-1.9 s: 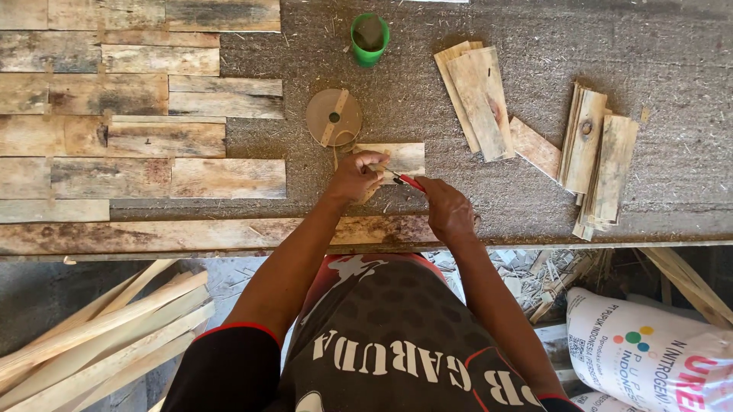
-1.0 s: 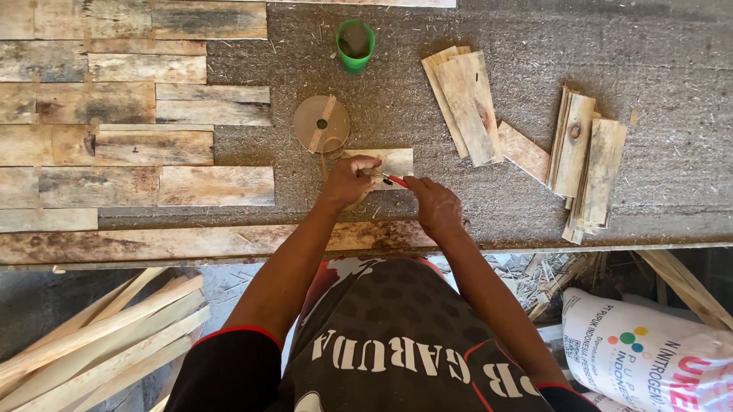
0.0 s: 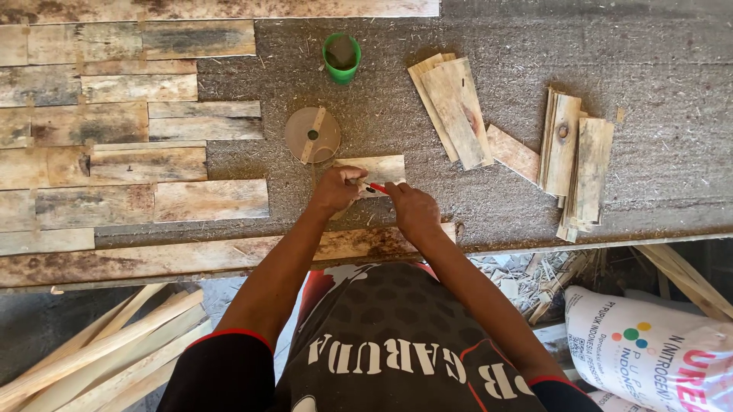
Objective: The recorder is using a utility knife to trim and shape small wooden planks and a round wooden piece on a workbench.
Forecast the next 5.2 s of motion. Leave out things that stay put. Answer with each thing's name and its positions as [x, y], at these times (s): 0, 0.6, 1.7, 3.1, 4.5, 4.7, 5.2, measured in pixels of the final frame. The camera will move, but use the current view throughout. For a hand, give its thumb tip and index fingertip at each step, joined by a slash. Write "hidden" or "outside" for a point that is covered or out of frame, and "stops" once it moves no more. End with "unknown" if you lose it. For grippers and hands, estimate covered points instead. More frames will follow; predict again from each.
red utility knife: [378, 188] [388, 191] [379, 189] [383, 191] [393, 190] [398, 189] [382, 191]
right hand: [400, 210]/[390, 184] [399, 201]/[398, 193] [388, 201]/[393, 194] [396, 201]/[398, 196] [405, 200]/[409, 195] [404, 198]/[410, 196] [391, 199]/[395, 195]

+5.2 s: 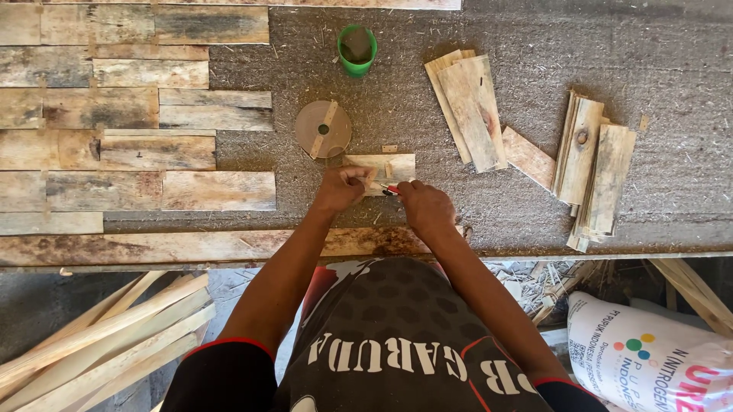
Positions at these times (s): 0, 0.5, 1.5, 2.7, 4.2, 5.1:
red utility knife: [393, 190] [390, 190] [400, 192] [399, 155] [391, 188] [395, 189]
left hand: [364, 187]/[371, 173] [368, 189]/[374, 174] [376, 180]/[372, 176] [374, 189]/[377, 185] [374, 184]/[380, 169] [360, 180]/[364, 168]
right hand: [402, 198]/[406, 194] [399, 199]/[403, 193] [416, 204]/[418, 196] [387, 170]/[396, 161] [406, 205]/[404, 189] [406, 198]/[405, 191]

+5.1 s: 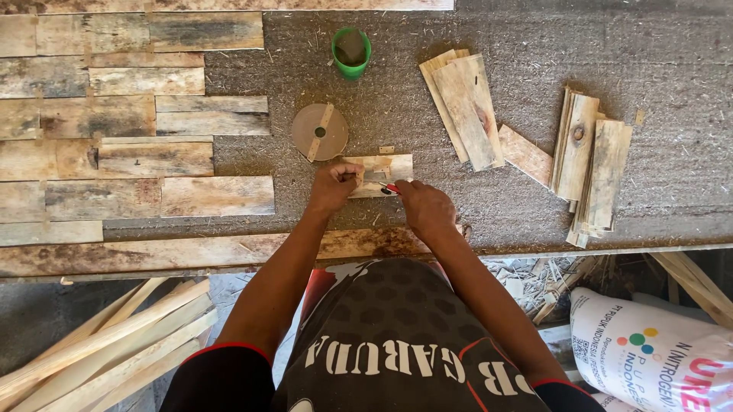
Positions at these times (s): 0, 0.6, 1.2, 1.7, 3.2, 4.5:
red utility knife: [392, 189] [386, 186] [388, 188] [405, 189] [375, 127] [375, 122]
strip of brown paper tape: [360, 175] [364, 177] [369, 177] [371, 177] [361, 149] [364, 147]
left hand: [358, 181]/[361, 168] [363, 186]/[371, 169] [367, 186]/[377, 166] [365, 179]/[372, 175] [448, 306]/[483, 276] [452, 290]/[476, 272]
right hand: [403, 198]/[402, 191] [405, 197]/[395, 182] [406, 203]/[403, 189] [419, 199]/[418, 193] [362, 136]/[362, 131] [363, 134]/[364, 127]

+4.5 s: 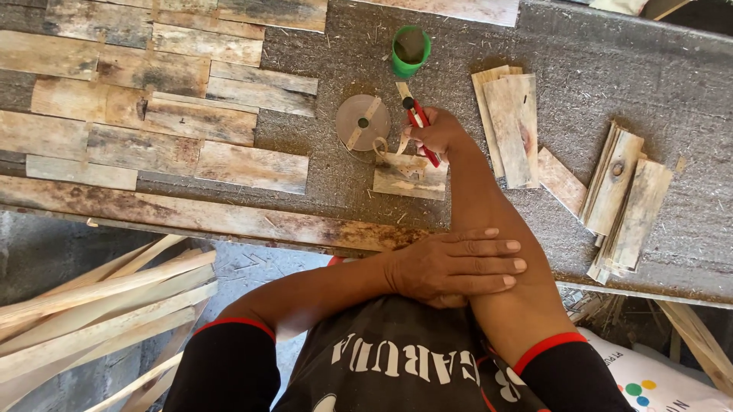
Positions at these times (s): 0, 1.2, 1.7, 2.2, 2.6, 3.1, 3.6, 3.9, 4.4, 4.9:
red utility knife: [418, 121] [443, 107] [453, 134] [446, 150] [447, 175] [429, 187] [425, 187] [419, 185] [435, 194] [441, 172]
strip of brown paper tape: [402, 144] [407, 142] [412, 163] [415, 173] [412, 169] [403, 175] [403, 176] [404, 178] [410, 175] [413, 176]
left hand: [479, 294]/[510, 279] [406, 186]/[407, 170] [413, 172]/[412, 145] [412, 190]/[413, 186] [400, 183]/[409, 170] [400, 184]/[410, 165] [399, 184]/[412, 164] [399, 186]/[412, 169] [404, 182]/[413, 162] [406, 184]/[405, 165]
right hand: [404, 131]/[406, 124] [425, 126]/[430, 114] [431, 154]/[435, 141] [429, 162]/[433, 152] [449, 180]/[446, 174] [434, 195]/[435, 186] [434, 195]/[435, 189] [437, 202]/[433, 191] [450, 209]/[448, 201] [426, 186]/[433, 180]

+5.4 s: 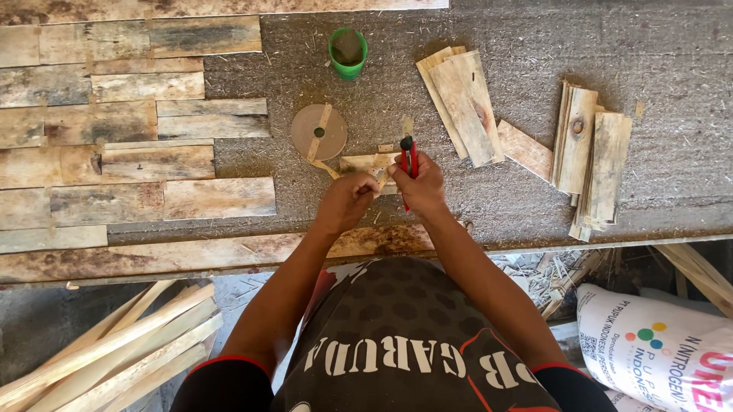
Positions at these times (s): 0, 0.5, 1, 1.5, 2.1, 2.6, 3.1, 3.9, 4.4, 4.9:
red utility knife: [409, 158] [390, 186] [386, 184] [393, 187] [405, 168] [394, 160] [414, 151] [399, 191] [396, 189] [392, 190]
strip of brown paper tape: [380, 179] [361, 176] [364, 178] [371, 174] [367, 174] [375, 175] [381, 182] [360, 167] stops
left hand: [376, 192]/[370, 190] [360, 187]/[366, 166] [360, 189]/[368, 166] [367, 181]/[378, 162] [369, 183]/[364, 149] [375, 190]/[370, 164] [376, 190]/[377, 184] [368, 187]/[378, 170] stops
right hand: [390, 169]/[396, 164] [398, 190]/[395, 184] [397, 190]/[397, 187] [412, 200]/[408, 193] [398, 184]/[403, 179] [380, 177]/[387, 171] [393, 169]/[400, 162] [407, 195]/[406, 188] stops

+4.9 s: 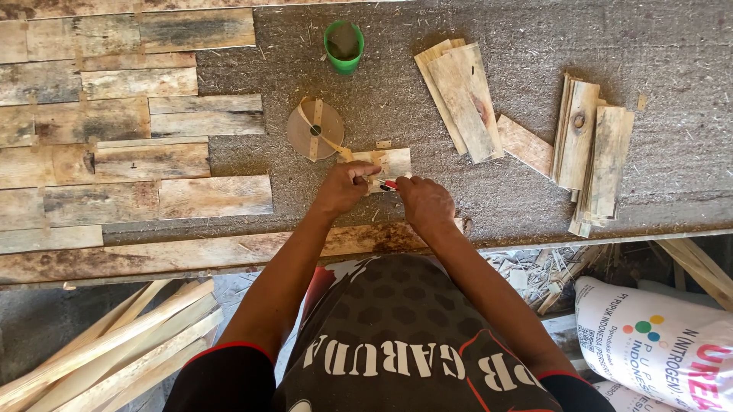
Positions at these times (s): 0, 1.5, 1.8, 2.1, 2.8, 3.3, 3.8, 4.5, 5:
red utility knife: [389, 185] [405, 167] [405, 156] [431, 162] [443, 154] [474, 153] [455, 187] [422, 184] [401, 206]
strip of brown paper tape: [355, 161] [376, 167] [378, 168] [389, 175] [403, 182] [367, 203] [350, 233] [346, 167] [337, 194]
left hand: [367, 183]/[380, 166] [370, 180]/[371, 149] [379, 187]/[370, 144] [392, 187]/[388, 160] [395, 196]/[397, 189] [350, 225]/[350, 188] [305, 203]/[298, 192] [294, 164]/[289, 158] [294, 155]/[292, 156]
right hand: [403, 194]/[404, 188] [388, 178]/[391, 172] [387, 175]/[392, 166] [403, 172]/[409, 168] [414, 164]/[424, 158] [442, 155]/[452, 152] [428, 201]/[434, 192] [399, 198]/[405, 191] [381, 228]/[385, 216]

